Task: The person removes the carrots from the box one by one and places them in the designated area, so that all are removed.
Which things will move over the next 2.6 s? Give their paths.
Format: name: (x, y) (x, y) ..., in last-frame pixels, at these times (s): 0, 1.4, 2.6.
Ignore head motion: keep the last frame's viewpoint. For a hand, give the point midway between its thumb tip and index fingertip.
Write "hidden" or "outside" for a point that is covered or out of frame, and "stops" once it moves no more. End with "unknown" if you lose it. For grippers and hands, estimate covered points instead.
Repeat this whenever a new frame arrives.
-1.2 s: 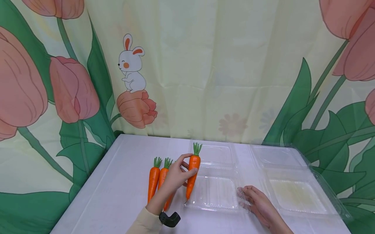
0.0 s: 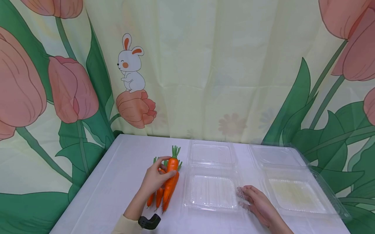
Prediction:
orange toy carrot: (172, 173) (146, 173) hidden
left hand: (175, 165) (147, 165) unknown

